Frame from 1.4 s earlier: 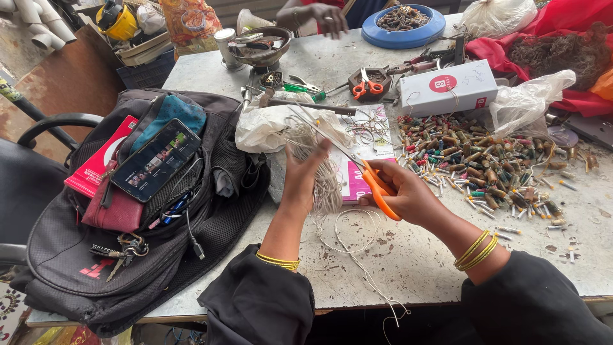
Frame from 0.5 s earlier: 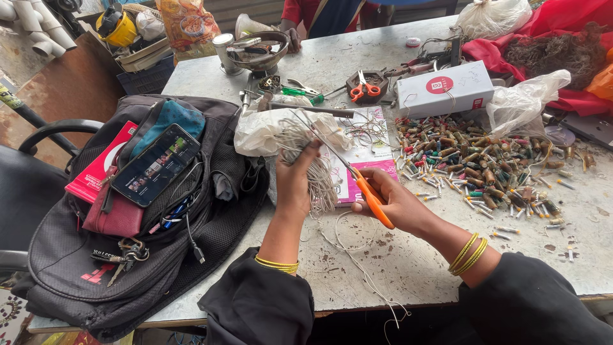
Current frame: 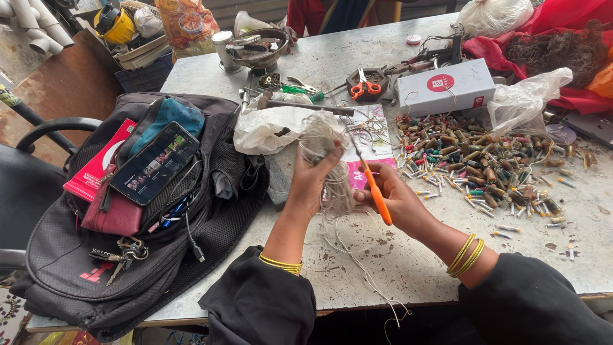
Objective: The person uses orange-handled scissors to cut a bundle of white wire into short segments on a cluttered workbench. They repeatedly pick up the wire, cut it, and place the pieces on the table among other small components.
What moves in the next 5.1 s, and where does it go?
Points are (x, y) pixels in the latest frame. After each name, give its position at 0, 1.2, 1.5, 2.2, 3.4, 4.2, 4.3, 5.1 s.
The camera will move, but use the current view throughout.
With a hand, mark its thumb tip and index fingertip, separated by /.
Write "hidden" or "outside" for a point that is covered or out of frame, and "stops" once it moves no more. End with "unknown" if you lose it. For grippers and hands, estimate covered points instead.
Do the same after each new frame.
large orange-handled scissors: (364, 165) (386, 136) (398, 131) (435, 113) (365, 149) (366, 151) (371, 153) (386, 137)
bundle of white wire: (328, 158) (358, 174) (360, 181) (361, 189) (333, 184) (337, 184) (337, 184) (351, 186)
left hand: (336, 150)/(323, 136) (364, 164)/(367, 158) (367, 165)/(370, 162) (381, 173)/(376, 144) (333, 151)/(332, 143) (343, 150)/(340, 141) (345, 150)/(343, 140) (359, 164)/(362, 151)
right hand: (361, 193)/(360, 169) (378, 174)/(394, 140) (382, 167)/(400, 135) (403, 151)/(427, 121) (361, 193)/(384, 147) (356, 195)/(379, 155) (357, 192)/(378, 159) (371, 178)/(389, 144)

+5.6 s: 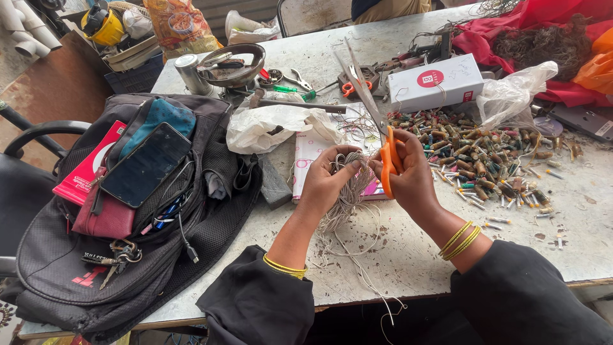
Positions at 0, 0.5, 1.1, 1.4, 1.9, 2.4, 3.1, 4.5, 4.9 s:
large orange-handled scissors: (383, 128) (367, 140) (404, 114) (386, 128) (352, 153) (351, 155) (364, 159) (377, 131) (388, 128)
bundle of white wire: (347, 185) (347, 187) (348, 189) (336, 187) (305, 166) (324, 175) (336, 169) (353, 182) (349, 181)
left hand: (358, 163)/(359, 152) (360, 169)/(363, 148) (365, 171)/(368, 152) (345, 153)/(343, 152) (280, 133)/(282, 128) (325, 143)/(324, 140) (344, 153)/(334, 132) (357, 162)/(356, 145) (348, 157)/(347, 140)
right hand: (373, 165)/(387, 135) (370, 175)/(381, 140) (386, 157)/(406, 125) (371, 168)/(387, 133) (349, 189)/(365, 151) (344, 199)/(363, 156) (349, 184)/(363, 158) (369, 168)/(387, 138) (374, 165)/(391, 136)

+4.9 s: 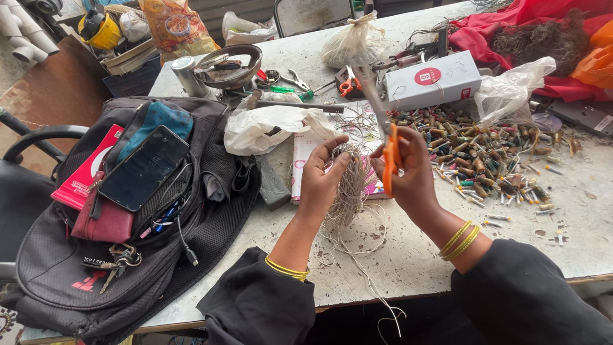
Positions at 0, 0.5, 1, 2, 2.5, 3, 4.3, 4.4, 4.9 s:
large orange-handled scissors: (387, 127) (367, 135) (374, 134) (391, 119) (393, 116) (386, 120) (400, 119) (388, 127) (405, 115)
bundle of white wire: (349, 180) (350, 184) (360, 178) (339, 156) (343, 152) (354, 162) (346, 181) (347, 183) (343, 179)
left hand: (346, 155)/(346, 138) (355, 160)/(353, 141) (372, 191)/(350, 143) (339, 153)/(327, 127) (338, 152)/(338, 138) (367, 175)/(351, 140) (370, 173)/(359, 144) (375, 176)/(367, 145) (366, 165)/(362, 160)
right hand: (373, 164)/(389, 134) (364, 173)/(379, 139) (365, 170)/(378, 141) (379, 161)/(387, 128) (376, 155)/(394, 125) (370, 163)/(386, 129) (377, 152)/(391, 124) (372, 160)/(383, 131) (376, 153)/(395, 123)

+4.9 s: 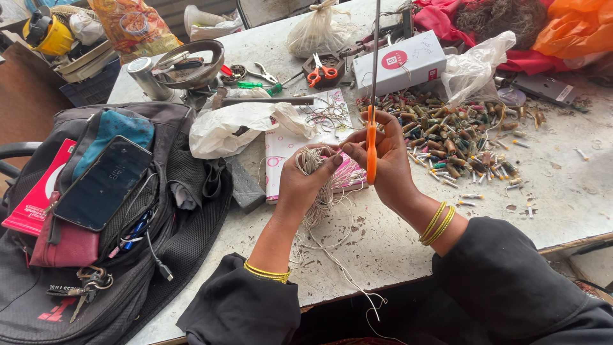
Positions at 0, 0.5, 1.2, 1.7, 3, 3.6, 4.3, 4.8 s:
large orange-handled scissors: (373, 105) (344, 135) (315, 155) (318, 155) (341, 124) (320, 132) (307, 151) (307, 151)
bundle of white wire: (316, 177) (280, 166) (274, 168) (290, 159) (311, 162) (298, 161) (299, 167) (297, 166)
small brown cylindrical component: hidden hidden hidden hidden hidden hidden (459, 120) (377, 140)
left hand: (339, 161)/(334, 155) (287, 137)/(285, 136) (285, 143)/(278, 136) (299, 139)/(292, 129) (315, 153)/(314, 142) (312, 154)/(270, 125) (318, 163)/(285, 155) (344, 174)/(335, 147)
right hand: (348, 148)/(364, 114) (331, 167)/(340, 135) (312, 201)/(323, 160) (310, 199)/(326, 161) (331, 161)/(344, 135) (337, 168)/(341, 133) (459, 134)/(458, 122) (382, 144)/(381, 134)

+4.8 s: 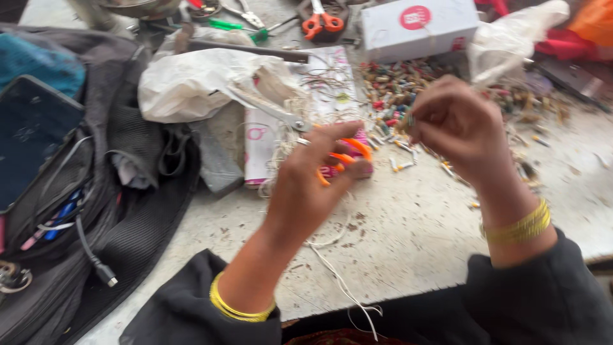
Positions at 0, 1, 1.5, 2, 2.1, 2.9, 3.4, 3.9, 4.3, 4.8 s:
small brown cylindrical component: (407, 122) (388, 167) (387, 167) (386, 168) (386, 168) (389, 169) (386, 172) (382, 176) (379, 166) (381, 163)
left hand: (366, 166)/(358, 128) (378, 176)/(378, 150) (367, 168)/(373, 150) (366, 172)/(366, 154) (366, 172)/(366, 155) (366, 169)/(366, 169) (364, 161)/(368, 173) (365, 166)/(378, 173) (360, 162)/(366, 153) (366, 164)/(375, 150)
right hand: (414, 128)/(414, 115) (403, 177)/(405, 164) (404, 175)/(401, 163) (405, 172)/(397, 163) (406, 172)/(396, 163) (413, 165)/(394, 173) (410, 174)/(399, 169) (400, 186)/(400, 177) (405, 179)/(397, 164) (398, 182)/(394, 159)

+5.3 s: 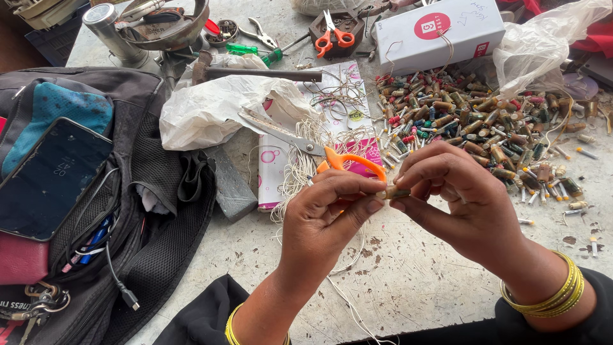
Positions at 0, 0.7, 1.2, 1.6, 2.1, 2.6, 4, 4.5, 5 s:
large orange-handled scissors: (313, 148) (313, 148) (313, 148) (309, 151) (353, 122) (381, 101) (374, 101) (305, 159) (311, 154)
bundle of white wire: (301, 169) (301, 169) (301, 169) (300, 183) (302, 154) (264, 137) (320, 162) (266, 171) (274, 180)
small brown cylindrical component: (396, 194) (398, 196) (436, 116) hidden hidden hidden hidden hidden hidden
left hand: (376, 204)/(378, 186) (373, 205)/(377, 187) (311, 156)/(313, 140) (318, 165)/(272, 140) (319, 176)/(288, 140) (269, 146)/(269, 122) (335, 172)/(334, 163) (246, 134)/(240, 125) (274, 139)/(272, 131)
right hand: (398, 205)/(402, 183) (401, 212)/(403, 197) (437, 123)/(447, 114) (347, 198)/(352, 171) (368, 149)/(368, 120) (358, 167)/(358, 124) (344, 160)/(361, 116) (313, 216)/(330, 158) (309, 215)/(332, 158)

